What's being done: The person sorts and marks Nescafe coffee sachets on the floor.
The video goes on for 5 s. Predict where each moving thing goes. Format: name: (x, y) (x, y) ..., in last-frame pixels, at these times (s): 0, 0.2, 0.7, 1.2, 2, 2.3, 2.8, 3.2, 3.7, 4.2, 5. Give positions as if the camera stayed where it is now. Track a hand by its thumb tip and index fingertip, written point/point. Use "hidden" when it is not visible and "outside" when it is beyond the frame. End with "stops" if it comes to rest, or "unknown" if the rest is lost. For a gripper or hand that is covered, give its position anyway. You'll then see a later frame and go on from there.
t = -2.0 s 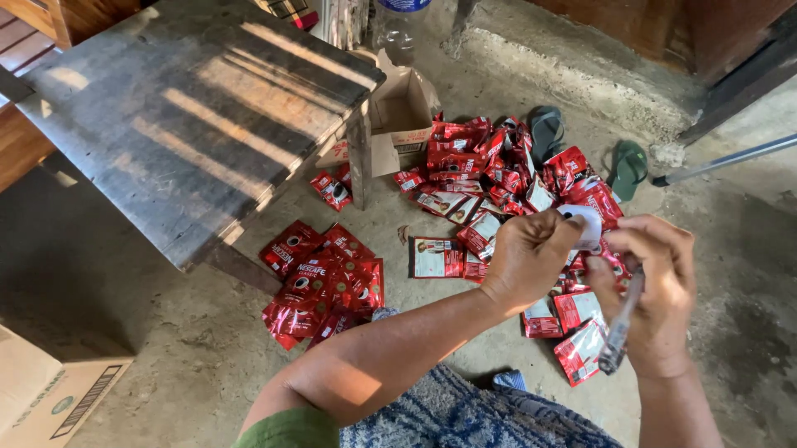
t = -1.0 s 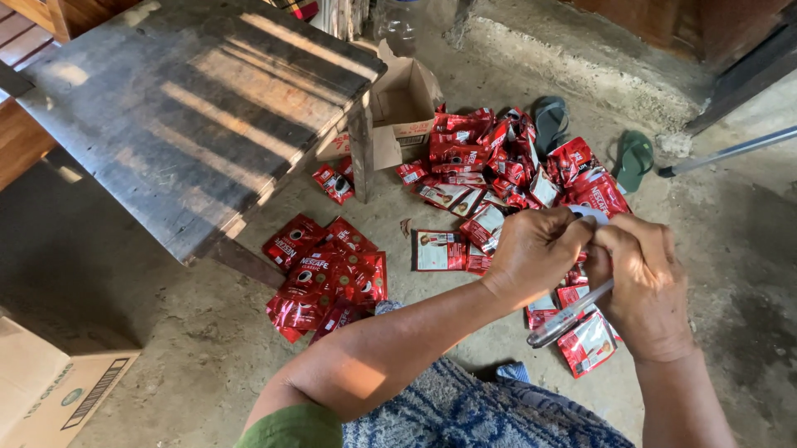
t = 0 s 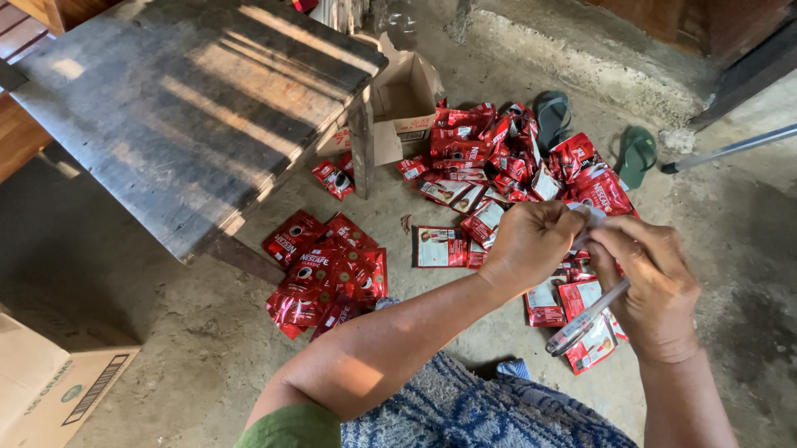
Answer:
white label roll: (587, 220) (585, 223) (542, 196) (516, 170) (517, 170) (501, 166) (518, 186) (518, 190) (575, 209) stops
clear ballpoint pen: (588, 316) (589, 314) (708, 244) (541, 228) (529, 227) (538, 223) (522, 252) (506, 274) (657, 236) (618, 255) (604, 255)
red Nescafe sachet: hidden hidden hidden hidden (517, 245) (513, 237) (540, 221) (568, 225) (566, 281) (563, 279) (570, 282)
left hand: (581, 214)/(577, 241) (581, 214)/(581, 238) (551, 206)/(553, 207) (517, 167)/(523, 174) (520, 171)/(522, 178) (514, 178)/(512, 172) (547, 198)/(538, 196) (537, 208)/(531, 202) (587, 238)/(588, 227) (587, 245)/(588, 224) (585, 242)/(588, 220)
right hand: (589, 247)/(594, 229) (593, 246)/(593, 235) (638, 217)/(638, 214) (533, 254)/(536, 257) (509, 239)/(510, 240) (513, 238)/(515, 238) (541, 259)/(540, 245) (525, 277)/(527, 264) (615, 252)/(616, 241) (621, 261)/(637, 221) (614, 258)/(634, 223)

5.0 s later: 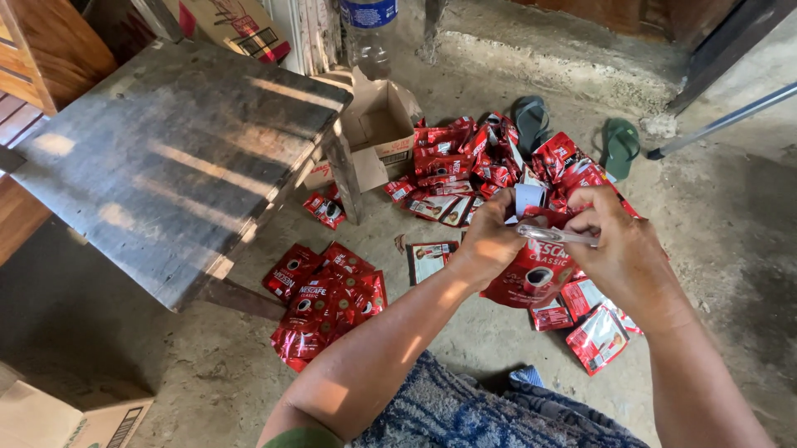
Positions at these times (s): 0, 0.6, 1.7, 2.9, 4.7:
white label roll: (528, 200) (533, 200) (530, 195) (505, 197) hidden
clear ballpoint pen: (557, 235) (551, 237) (588, 209) (667, 201) (372, 263)
red Nescafe sachet: (533, 265) (534, 267) (550, 254) (556, 225) (335, 271)
left hand: (543, 226)/(543, 205) (553, 234)/(540, 210) (546, 223)/(541, 202) (528, 219)/(518, 199) (466, 170)/(475, 166)
right hand: (566, 236)/(578, 202) (566, 240)/(576, 204) (573, 231)/(579, 207) (614, 208)/(614, 194) (375, 284)/(375, 285)

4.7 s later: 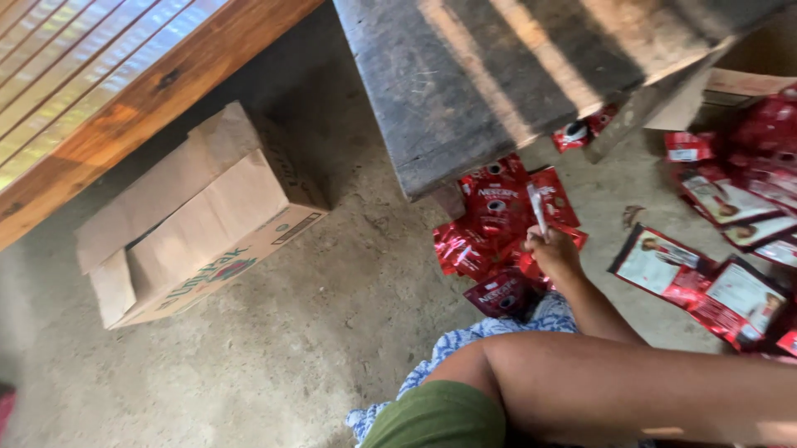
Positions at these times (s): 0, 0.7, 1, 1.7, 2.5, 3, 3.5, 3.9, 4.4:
clear ballpoint pen: (538, 213) outside outside outside outside outside outside outside outside
red Nescafe sachet: (498, 202) (468, 143) stops
right hand: (530, 236)/(527, 236) outside outside outside outside outside outside outside outside

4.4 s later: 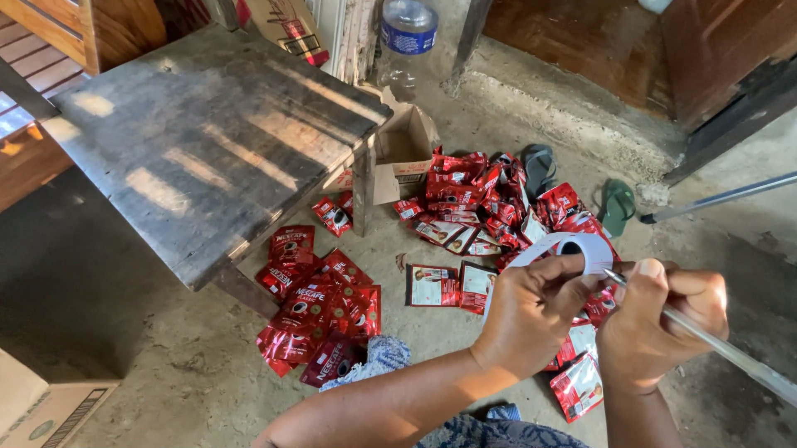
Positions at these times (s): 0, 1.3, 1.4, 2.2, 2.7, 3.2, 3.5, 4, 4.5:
right hand: (653, 266)/(653, 291) (672, 273)/(670, 300) (669, 271)/(665, 304) (660, 266)/(658, 293) (655, 273)/(652, 295) (666, 273)/(662, 300) stops

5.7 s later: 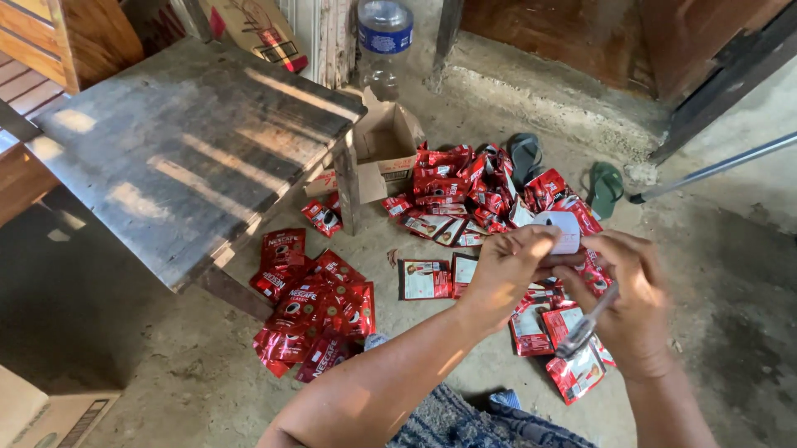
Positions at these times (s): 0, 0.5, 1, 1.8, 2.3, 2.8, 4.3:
white label roll: (558, 231) (551, 237) (551, 234) (552, 233) (550, 232) (549, 230) (487, 214)
clear ballpoint pen: (589, 320) (565, 321) (552, 317) (545, 318) (550, 309) (559, 321) (560, 286)
left hand: (550, 236)/(565, 239) (549, 235)/(557, 259) (545, 239)/(558, 253) (547, 239)/(551, 263) (549, 236)/(552, 263) (551, 240)/(552, 263) (491, 225)/(489, 230)
right hand: (560, 275)/(588, 239) (550, 268)/(575, 240) (553, 261)/(574, 244) (554, 260)/(567, 250) (554, 257)/(574, 244) (571, 254)/(574, 246) (549, 308)/(548, 309)

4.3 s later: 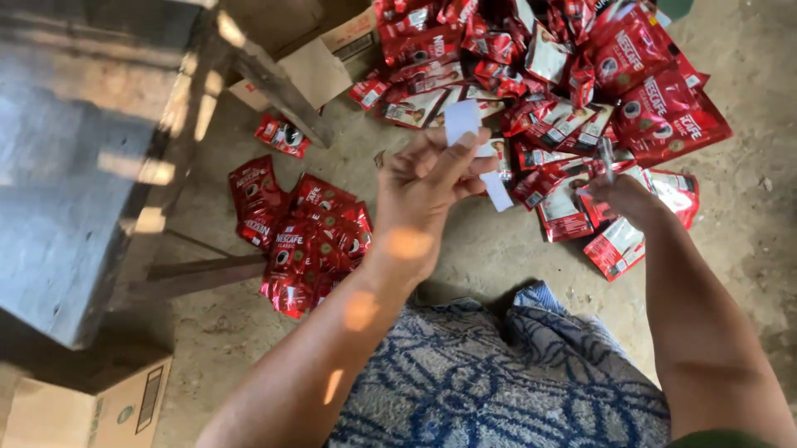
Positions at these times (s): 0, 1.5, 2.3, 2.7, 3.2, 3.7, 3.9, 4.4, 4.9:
white label roll: (463, 124) (485, 162) (419, 251) hidden hidden hidden hidden hidden hidden
clear ballpoint pen: (606, 162) outside (679, 217) (646, 178) (619, 180) (598, 181) (586, 190) (641, 188) (684, 194)
red Nescafe sachet: (616, 248) (664, 193) (553, 286) (549, 261) (543, 262) (539, 261) (537, 267) (544, 259) (545, 252)
left hand: (470, 143)/(471, 150) (485, 132)/(502, 131) (549, 201)/(566, 213) (557, 205)/(557, 221) (557, 225)/(563, 199) (553, 218)/(559, 208) (552, 218)/(559, 208) (540, 207)/(550, 193) (525, 190)/(538, 185)
right hand: (590, 192)/(590, 192) (739, 240)/(731, 228) (611, 251)/(611, 242) (608, 217)/(610, 221) (596, 218)/(609, 205) (589, 210)/(613, 200) (583, 214)/(592, 199) (564, 207)/(698, 119) (602, 183)/(645, 143)

